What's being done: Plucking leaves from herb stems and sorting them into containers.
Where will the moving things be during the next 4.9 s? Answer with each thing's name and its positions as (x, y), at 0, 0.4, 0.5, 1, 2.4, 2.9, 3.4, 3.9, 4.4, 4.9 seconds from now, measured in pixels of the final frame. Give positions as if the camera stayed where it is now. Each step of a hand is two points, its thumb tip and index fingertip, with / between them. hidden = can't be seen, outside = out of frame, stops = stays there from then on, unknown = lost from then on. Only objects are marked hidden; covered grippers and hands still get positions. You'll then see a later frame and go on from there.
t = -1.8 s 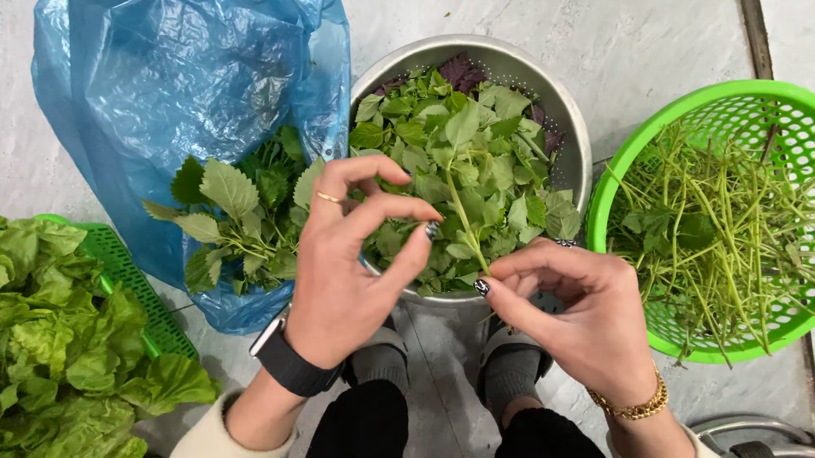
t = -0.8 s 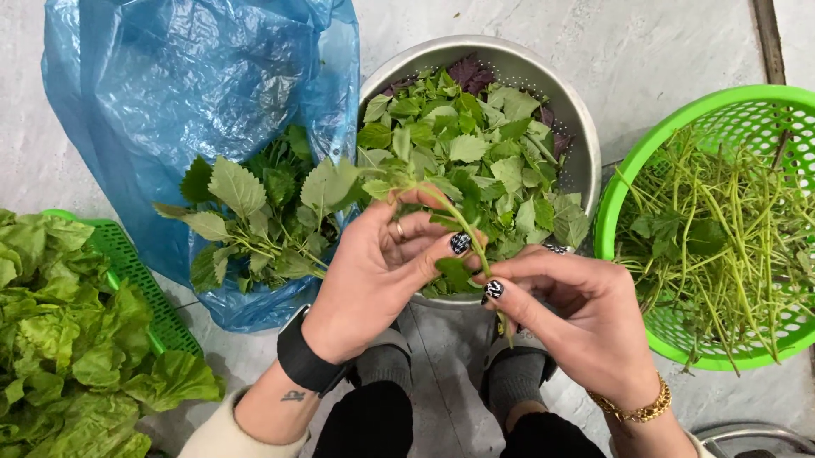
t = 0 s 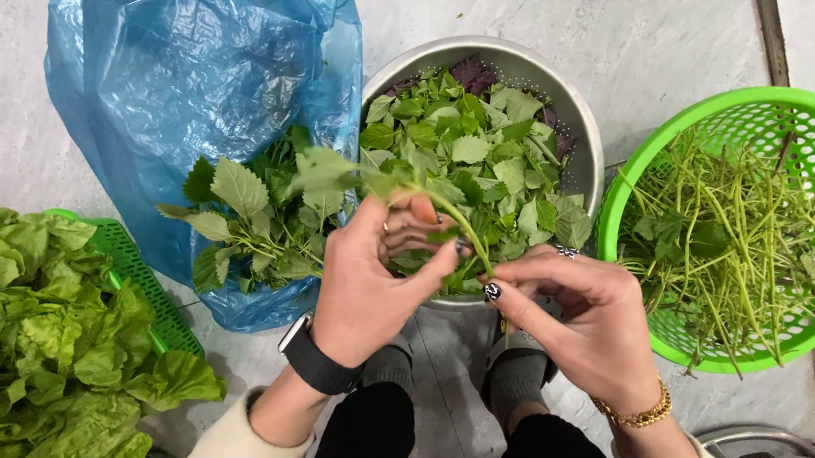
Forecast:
small green herb sprig: (452, 211) (468, 205) (465, 205) (463, 205) (510, 252) (506, 252) (499, 254) (492, 257) (490, 259) (507, 246)
left hand: (450, 245)/(431, 217) (435, 247)/(452, 231) (449, 262)/(456, 237) (434, 235)/(443, 217) (484, 258)/(485, 256) (468, 247)/(453, 245) (458, 235)/(463, 228) (465, 241)/(480, 243) (474, 248)/(471, 250) (399, 203)/(402, 180)
right hand: (493, 292)/(491, 284) (498, 279)/(498, 274) (496, 281)/(496, 276) (494, 283)/(494, 277) (496, 291)/(498, 286) (507, 281)/(506, 276) (505, 280)/(501, 276) (501, 289)/(496, 284) (500, 287)/(496, 281) (517, 271)/(510, 265)

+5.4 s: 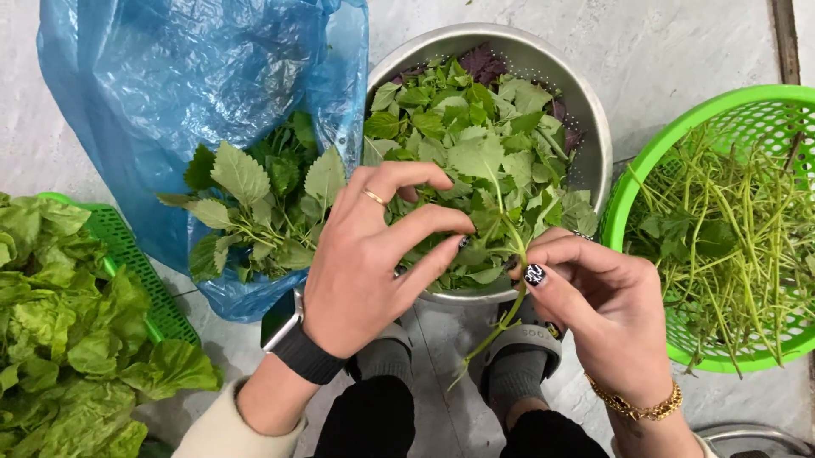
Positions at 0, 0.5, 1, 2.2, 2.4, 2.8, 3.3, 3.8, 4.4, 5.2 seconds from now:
small green herb sprig: (518, 244) (518, 243) (487, 260) (515, 236) (513, 233) (507, 235) (501, 242) (505, 242) (494, 257) (499, 253)
left hand: (455, 230)/(461, 226) (437, 229)/(442, 219) (463, 229)/(469, 226) (459, 244)/(460, 216) (458, 244)/(458, 210) (450, 237)/(435, 203) (443, 223)/(432, 199) (444, 229)/(459, 209) (456, 224)/(456, 203) (437, 196)/(443, 179)
right hand: (529, 275)/(521, 267) (525, 269)/(521, 260) (505, 291)/(500, 284) (557, 266)/(534, 252) (552, 261)/(529, 254) (540, 262)/(520, 259) (526, 266)/(510, 258) (530, 266)/(515, 258) (510, 277)/(497, 268) (514, 274)/(504, 265)

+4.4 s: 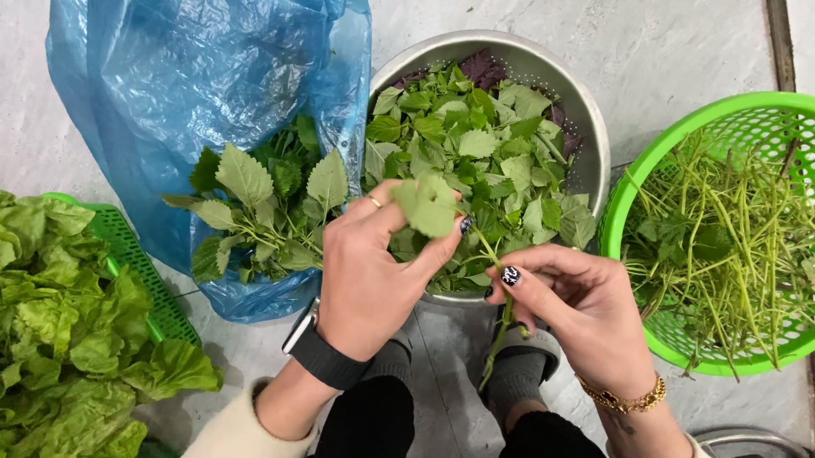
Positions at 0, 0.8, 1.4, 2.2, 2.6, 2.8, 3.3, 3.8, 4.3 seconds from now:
small green herb sprig: (493, 258) (498, 253) (511, 253) (516, 258) (514, 258) (516, 258) (525, 255) (562, 269) hidden
left hand: (456, 225)/(456, 205) (438, 197)/(443, 180) (442, 201)/(450, 193) (463, 241)/(470, 227) (455, 235)/(462, 222) (455, 235)/(461, 220) (468, 244)/(475, 231) (451, 219)/(458, 203) (431, 216)/(413, 226)
right hand: (509, 277)/(496, 269) (513, 275)/(502, 266) (524, 270)/(513, 260) (529, 271)/(514, 263) (524, 272)/(514, 257) (531, 271)/(520, 254) (538, 266)/(523, 252) (571, 257)/(561, 243) outside

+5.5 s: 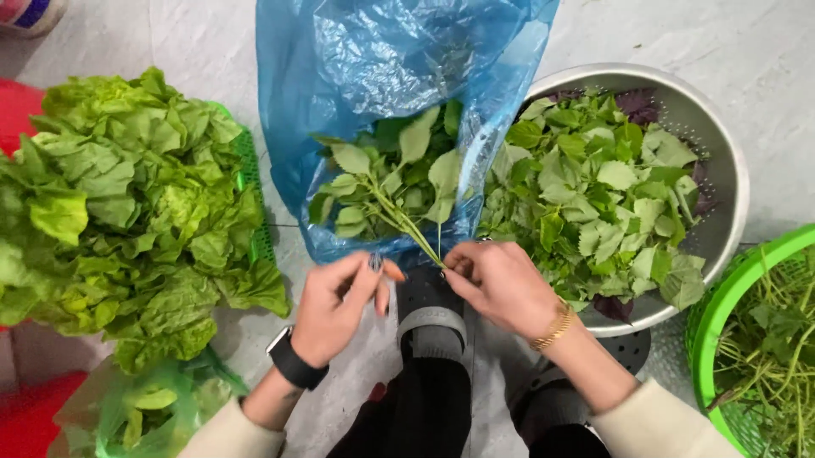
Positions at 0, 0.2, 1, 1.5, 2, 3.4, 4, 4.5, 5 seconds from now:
large leafy herb bunch: (386, 193) (374, 178) outside outside outside outside outside outside outside
left hand: (377, 262)/(399, 282) (411, 295)/(400, 341) (677, 251)/(678, 232) (692, 265)/(706, 251) (658, 190)/(671, 173) (697, 267)/(708, 246) (684, 277)/(706, 259) (641, 237)/(646, 231) (670, 284)/(671, 272)
right hand: (450, 279)/(451, 272) (469, 286)/(462, 278) (648, 285)/(650, 269) (664, 294)/(667, 277) (683, 320)/(665, 307) (731, 360)/(692, 349) (739, 351)/(702, 348) (658, 320)/(651, 315) (649, 306)/(631, 276)

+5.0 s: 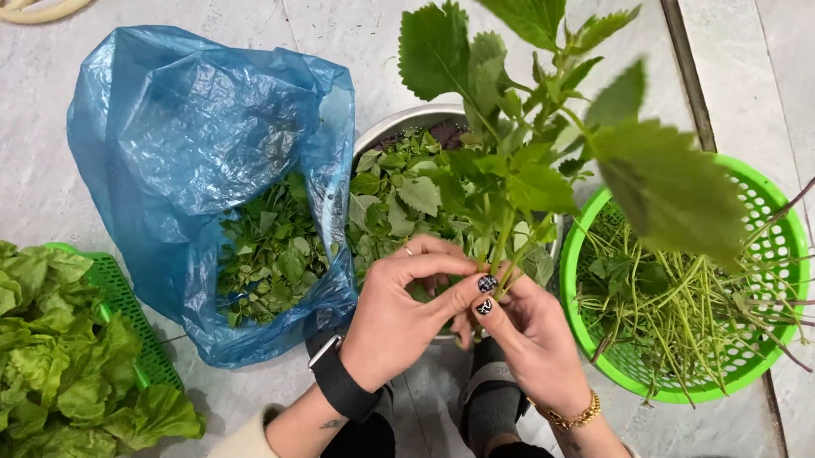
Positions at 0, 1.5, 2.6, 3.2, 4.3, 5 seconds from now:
large leafy herb bunch: (528, 153) (545, 153) (547, 153) (513, 159) (497, 169) (522, 163)
left hand: (479, 283)/(479, 273) (409, 248)/(412, 242) (424, 250)/(415, 230) (429, 280)/(430, 256) (427, 265)/(442, 239) (400, 221)/(416, 190)
right hand: (478, 305)/(466, 282) (501, 281)/(514, 298) (503, 282)/(514, 296) (486, 299)/(497, 306) (483, 309)/(498, 318) (496, 298)/(505, 306)

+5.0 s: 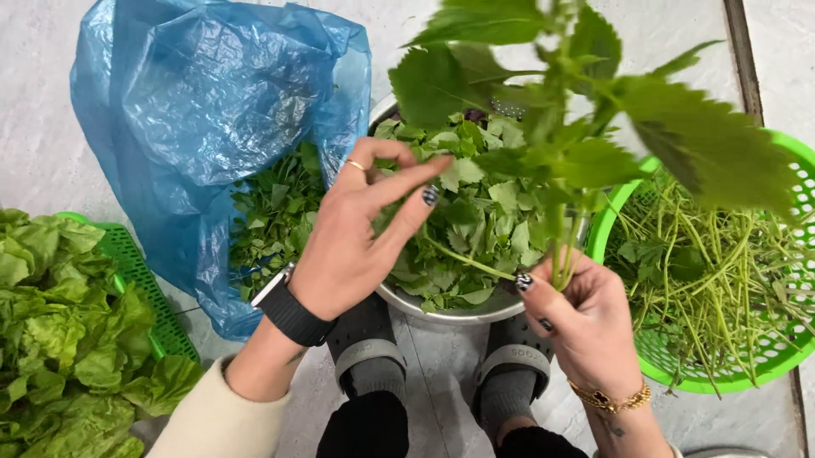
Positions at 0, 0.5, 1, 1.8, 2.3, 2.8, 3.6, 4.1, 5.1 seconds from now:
large leafy herb bunch: (560, 137) (632, 137) (617, 125) (612, 128) (608, 133) (601, 138) (628, 146) (635, 141) (628, 139)
left hand: (426, 200)/(444, 165) (408, 241)/(428, 220) (416, 239)/(401, 239) (414, 232)/(407, 219) (416, 231)/(409, 224) (417, 226)/(408, 224) (427, 239)/(419, 228) (428, 240)/(415, 216) (419, 223)/(421, 204)
right hand: (523, 285)/(533, 293) (555, 283)/(571, 290) (571, 268)/(580, 280) (565, 270)/(581, 286) (560, 276)/(581, 295) (560, 285)/(577, 298) (576, 286)/(592, 300) (581, 280)/(595, 294) (586, 283)/(587, 296)

